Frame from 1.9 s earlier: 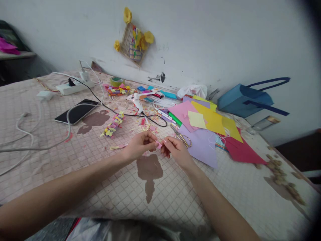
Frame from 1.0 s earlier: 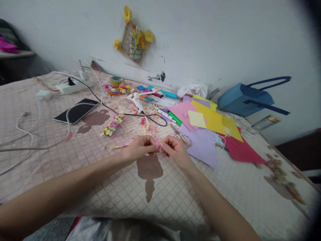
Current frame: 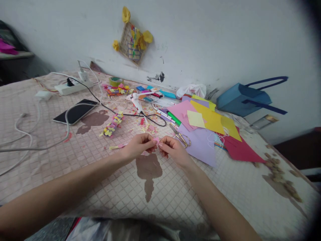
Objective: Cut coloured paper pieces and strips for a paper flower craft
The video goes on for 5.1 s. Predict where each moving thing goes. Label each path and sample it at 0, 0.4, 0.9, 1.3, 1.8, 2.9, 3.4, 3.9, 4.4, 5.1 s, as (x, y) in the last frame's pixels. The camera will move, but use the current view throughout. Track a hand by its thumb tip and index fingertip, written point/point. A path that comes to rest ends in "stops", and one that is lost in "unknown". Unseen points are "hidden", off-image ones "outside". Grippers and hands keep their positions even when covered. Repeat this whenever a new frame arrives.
small pink paper piece: (157, 141) (158, 144) (156, 141) (158, 143) (158, 146) (155, 140) (157, 140) (151, 130) stops
gold-handled scissors: (179, 136) (179, 136) (181, 131) (168, 134) (168, 136) (203, 123) (167, 139) (159, 143) stops
left hand: (159, 141)/(154, 146) (160, 145)/(155, 147) (159, 143)/(155, 145) (160, 145)/(156, 146) (160, 146)/(156, 148) (158, 140)/(155, 144) (158, 139)/(155, 143) (152, 131)/(149, 134) stops
right hand: (160, 144)/(162, 148) (162, 142)/(164, 145) (183, 135)/(185, 137) (162, 142)/(163, 144) (160, 144)/(161, 147) (195, 124)/(194, 125) (164, 142)/(162, 149) (158, 147)/(160, 158) stops

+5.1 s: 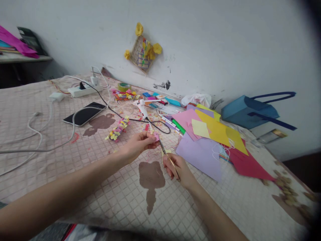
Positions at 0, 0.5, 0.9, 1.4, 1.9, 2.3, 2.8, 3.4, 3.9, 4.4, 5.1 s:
small pink paper piece: (156, 137) (156, 137) (156, 137) (164, 151) (166, 151) (164, 151) (164, 154) (164, 157) (163, 157) (160, 145) (156, 138)
gold-handled scissors: (165, 153) (165, 152) (165, 152) (172, 147) (177, 146) (176, 146) (174, 148) (174, 149) (173, 148) (170, 150) (165, 153)
left hand: (159, 139)/(154, 141) (158, 138)/(154, 141) (158, 138)/(154, 141) (164, 151)/(161, 152) (165, 150)/(163, 152) (165, 152)/(161, 154) (165, 153)/(162, 155) (166, 157)/(161, 159) (166, 156)/(161, 158) (162, 145)/(158, 148) (158, 140)/(154, 142)
right hand: (163, 157)/(165, 167) (163, 156)/(166, 168) (163, 158)/(167, 168) (172, 148)/(164, 157) (169, 152)/(169, 154) (168, 152)/(168, 157) (166, 154)/(167, 157) (166, 154)/(166, 158) (166, 153)/(167, 159) (169, 152)/(165, 162) (164, 157)/(165, 168)

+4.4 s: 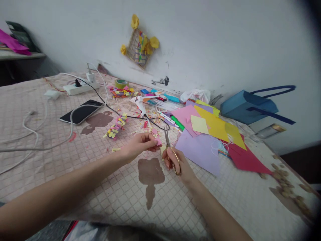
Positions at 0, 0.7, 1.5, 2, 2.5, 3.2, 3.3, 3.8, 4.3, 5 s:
small pink paper piece: (159, 141) (155, 135) (154, 134) (159, 148) (161, 153) (162, 153) (163, 153) (163, 153) (161, 149) (162, 149)
left hand: (161, 142)/(157, 145) (157, 137)/(152, 139) (157, 136)/(152, 138) (162, 149)/(157, 150) (163, 153)/(159, 153) (163, 156)/(161, 152) (164, 159)/(161, 153) (163, 152)/(162, 150) (161, 147)/(159, 148) (162, 142)/(159, 148)
right hand: (168, 148)/(164, 159) (162, 154)/(164, 165) (162, 153)/(165, 164) (165, 150)/(165, 153) (163, 153)/(164, 155) (165, 151)/(166, 156) stops

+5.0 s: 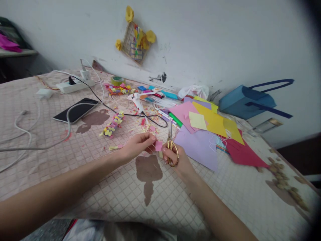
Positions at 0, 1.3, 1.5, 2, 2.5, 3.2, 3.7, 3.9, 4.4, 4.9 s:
small pink paper piece: (159, 146) (160, 147) (159, 146) (159, 148) (150, 130) (151, 130) (152, 132) (151, 132) (151, 132) (157, 149)
gold-handled scissors: (170, 141) (169, 143) (169, 143) (168, 144) (160, 146) (159, 146) (160, 146) (160, 147) (159, 147) (169, 142)
left hand: (158, 139)/(156, 145) (160, 146)/(156, 148) (158, 141)/(155, 146) (160, 145)/(157, 149) (149, 127)/(148, 130) (150, 128)/(148, 131) (151, 131)/(149, 135) (151, 131)/(149, 135) (151, 131)/(148, 135) (158, 147)/(155, 150)
right hand: (163, 148)/(163, 151) (161, 149)/(162, 152) (161, 149)/(162, 153) (159, 149)/(160, 152) (165, 147)/(155, 163) (164, 146)/(158, 164) (165, 145)/(161, 162) (165, 145)/(161, 163) (163, 149)/(161, 164) (161, 147)/(162, 150)

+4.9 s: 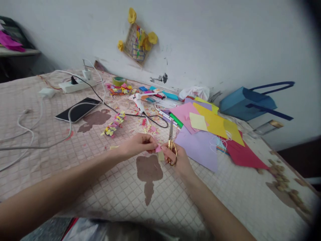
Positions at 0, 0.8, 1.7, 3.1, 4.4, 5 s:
small pink paper piece: (159, 149) (160, 149) (157, 153) (159, 152) (151, 131) (152, 129)
gold-handled scissors: (171, 142) (169, 143) (167, 145) (168, 143) (162, 145) (163, 146)
left hand: (160, 147)/(156, 150) (159, 152)/(158, 150) (160, 151)/(157, 153) (160, 152)/(158, 151) (153, 133)/(150, 134) (152, 133)/(151, 134)
right hand: (163, 147)/(163, 150) (162, 149)/(163, 152) (160, 150)/(160, 154) (161, 150)/(161, 152) (171, 143)/(161, 165) (170, 144)/(164, 165)

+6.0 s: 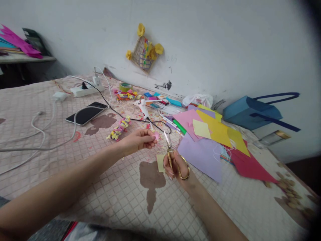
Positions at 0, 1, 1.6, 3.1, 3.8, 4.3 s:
small pink paper piece: (156, 137) (157, 136) (157, 136) (164, 155) stops
left hand: (157, 138)/(154, 139) (159, 138)/(154, 140) (158, 139)/(154, 141) (166, 156)/(162, 156) (167, 158)/(163, 158) (166, 158)/(164, 159)
right hand: (174, 151)/(166, 165) (161, 159)/(167, 165) unknown

